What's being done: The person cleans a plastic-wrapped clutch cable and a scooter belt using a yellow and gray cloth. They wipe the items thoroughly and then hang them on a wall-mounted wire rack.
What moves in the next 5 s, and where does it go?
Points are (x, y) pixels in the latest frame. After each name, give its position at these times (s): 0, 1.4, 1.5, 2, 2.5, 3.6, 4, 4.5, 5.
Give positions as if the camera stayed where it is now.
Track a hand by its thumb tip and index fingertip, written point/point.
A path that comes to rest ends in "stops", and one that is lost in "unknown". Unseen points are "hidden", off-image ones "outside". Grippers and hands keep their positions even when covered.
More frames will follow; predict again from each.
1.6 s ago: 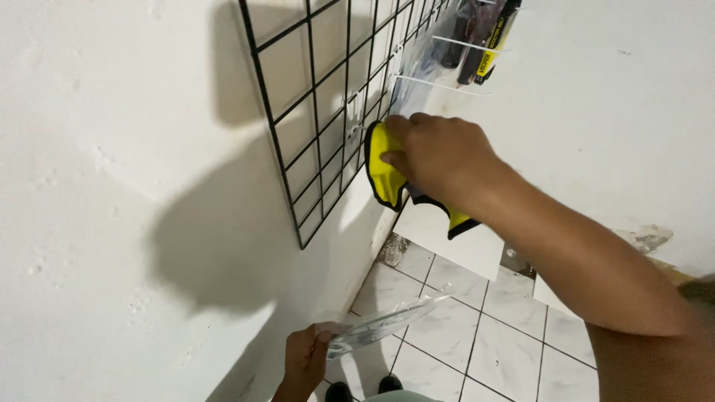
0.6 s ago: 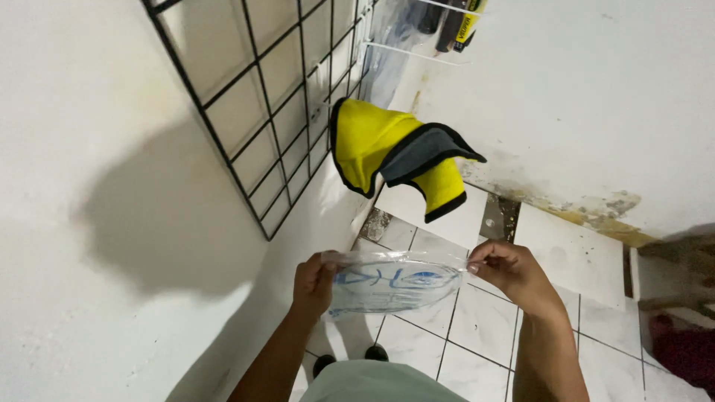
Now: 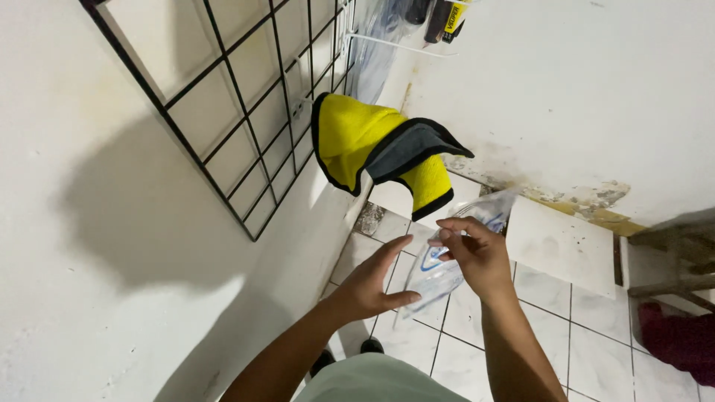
clutch cable in clear plastic bag: (449, 255) (437, 219) (447, 209) (492, 141) (505, 80) outside outside outside outside
left hand: (414, 292)/(409, 238) (385, 205)/(381, 192) (392, 199)/(387, 189) (436, 140)/(429, 127) (448, 86)/(443, 69) outside outside outside outside
right hand: (444, 234)/(441, 224) (490, 240)/(492, 232) (499, 230)/(502, 223) (534, 164)/(534, 157) (537, 107)/(538, 102) outside outside outside outside

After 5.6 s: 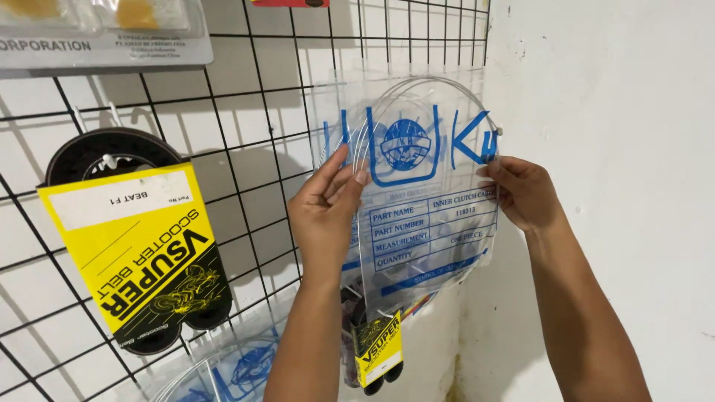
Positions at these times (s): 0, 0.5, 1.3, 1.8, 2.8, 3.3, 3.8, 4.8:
clutch cable in clear plastic bag: (430, 188) (423, 191) (403, 197) (403, 201) (399, 209) stops
scooter belt in yellow and black sleeve: (378, 344) (378, 344) (378, 344) (378, 344) (378, 344) (378, 344) (394, 351) (394, 372)
left hand: (361, 176)/(340, 147) (364, 181)/(344, 154) (345, 194)/(328, 167) (341, 205)/(322, 181) (339, 295)/(330, 278) (385, 396)/(368, 364) (379, 400)/(375, 369) outside/(389, 392)
right hand: (495, 163)/(490, 162) (484, 168)/(479, 167) (462, 177)/(462, 178) (462, 177)/(463, 177) (505, 196)/(500, 191) (429, 358)/(425, 332) (430, 372)/(426, 349) (434, 387)/(423, 364)

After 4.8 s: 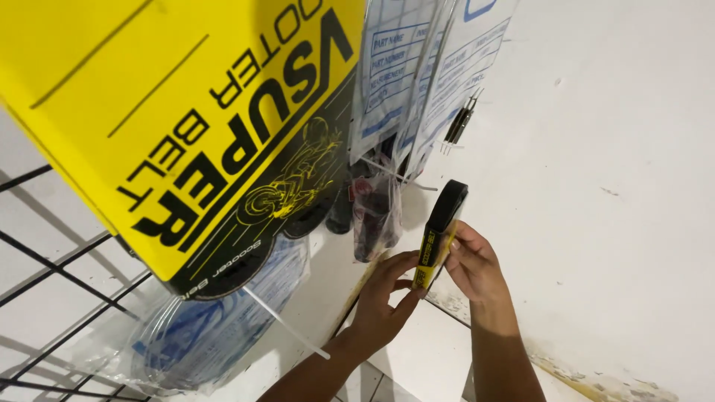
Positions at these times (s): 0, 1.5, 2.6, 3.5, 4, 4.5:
scooter belt in yellow and black sleeve: (439, 238) outside outside outside outside outside
left hand: (420, 294)/(418, 258) outside outside outside outside outside
right hand: (449, 247)/(439, 229) outside outside unknown

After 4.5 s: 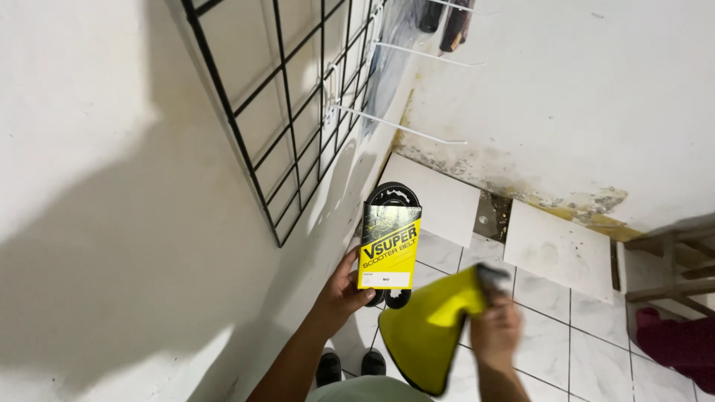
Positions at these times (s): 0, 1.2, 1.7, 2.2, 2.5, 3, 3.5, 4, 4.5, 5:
yellow and gray cloth: (433, 324) (399, 293) (399, 266) (384, 272) (401, 247) (403, 227) (402, 233) (390, 238) (387, 243) (389, 251)
scooter belt in yellow and black sleeve: (390, 245) (391, 226) (383, 219) (374, 218) (396, 218) (408, 184) (416, 176) (402, 173) (398, 174) (402, 182)
left hand: (372, 299)/(364, 248) (379, 292)/(365, 236) (374, 288)/(361, 231) (369, 289)/(353, 233) (377, 290)/(369, 234) (388, 251)/(376, 195) (389, 243)/(380, 190) (377, 245)/(369, 192) (376, 251)/(364, 195) (375, 255)/(365, 198)
right hand: (484, 304)/(482, 306) (401, 274)/(410, 238) (381, 294)/(382, 262) (371, 296)/(370, 256) (382, 262)/(394, 217) (383, 235)/(393, 194) (381, 228)/(387, 191) (371, 244)/(379, 200) (364, 250)/(373, 205) (367, 258)/(375, 215)

